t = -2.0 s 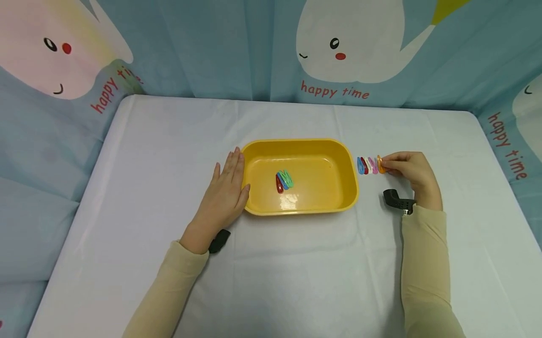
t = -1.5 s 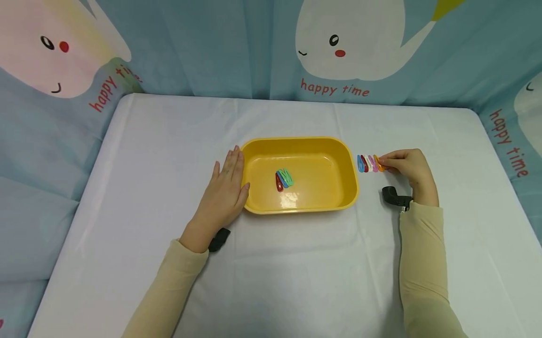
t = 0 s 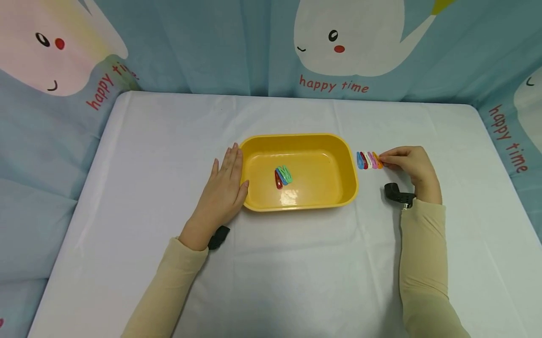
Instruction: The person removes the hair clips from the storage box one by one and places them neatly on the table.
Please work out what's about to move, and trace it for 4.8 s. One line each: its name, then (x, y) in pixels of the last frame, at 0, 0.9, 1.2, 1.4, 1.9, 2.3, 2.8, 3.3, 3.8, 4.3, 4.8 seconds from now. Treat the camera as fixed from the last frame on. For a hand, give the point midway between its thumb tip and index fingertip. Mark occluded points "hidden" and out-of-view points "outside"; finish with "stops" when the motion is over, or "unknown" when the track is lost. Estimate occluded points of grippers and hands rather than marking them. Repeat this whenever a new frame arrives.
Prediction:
right hand: (377, 156) (378, 148) (369, 148) (360, 150) (342, 153) (327, 154) (310, 153) (291, 157) (284, 167) (284, 172) (283, 174)

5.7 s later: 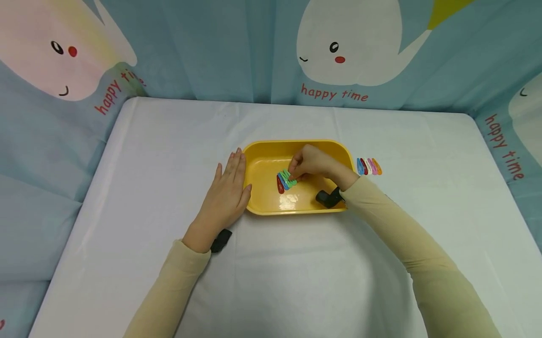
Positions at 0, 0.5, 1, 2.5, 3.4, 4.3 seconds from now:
green hair clip: (290, 178) (291, 177) (291, 173) (302, 167) (329, 163) (349, 157)
right hand: (286, 176) (285, 174) (286, 170) (301, 167) (328, 164) (348, 158)

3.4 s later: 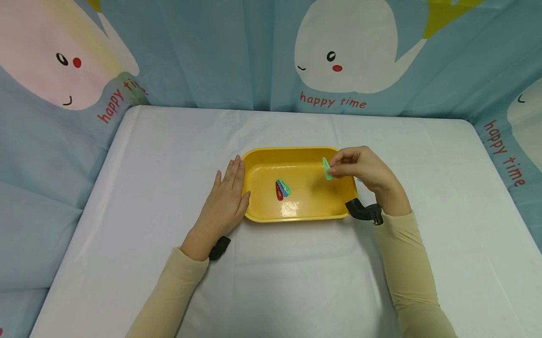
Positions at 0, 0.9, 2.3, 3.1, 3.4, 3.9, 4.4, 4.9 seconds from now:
green hair clip: (327, 169) (346, 163) (376, 162) (384, 168) (383, 170) stops
right hand: (326, 171) (346, 164) (375, 160) (383, 167) stops

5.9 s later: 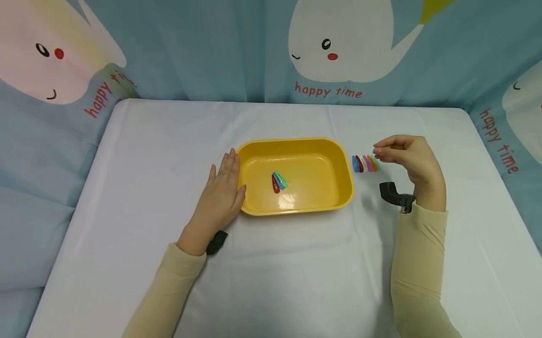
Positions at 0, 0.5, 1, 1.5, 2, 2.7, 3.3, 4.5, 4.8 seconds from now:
right hand: (372, 148) (342, 151) (315, 154) (302, 158) (288, 162) (281, 174) stops

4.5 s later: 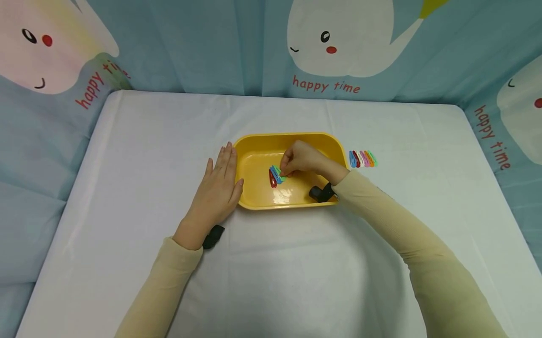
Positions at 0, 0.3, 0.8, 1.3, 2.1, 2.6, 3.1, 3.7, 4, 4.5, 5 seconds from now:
green hair clip: (280, 174) (280, 174) (281, 174) (282, 172) (283, 163) (298, 157) (318, 151) (336, 149) (344, 148) (356, 145) (371, 145)
right hand: (277, 174) (277, 173) (277, 171) (278, 170) (281, 163) (297, 158) (317, 152) (337, 150) (344, 149) (357, 145) (371, 146)

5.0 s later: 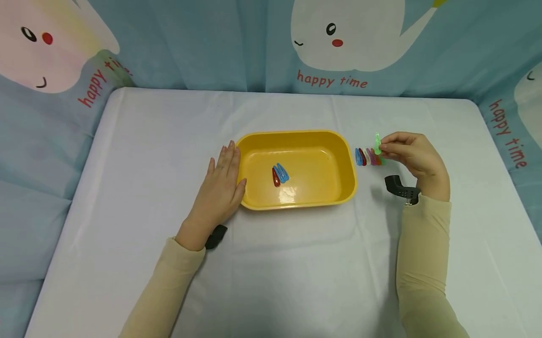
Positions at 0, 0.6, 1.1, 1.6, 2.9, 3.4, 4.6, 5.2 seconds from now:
green hair clip: (378, 144) (386, 152) (385, 154) stops
right hand: (378, 144) (387, 152) (384, 152) (383, 153) (389, 148) (375, 141) (311, 153) (287, 155)

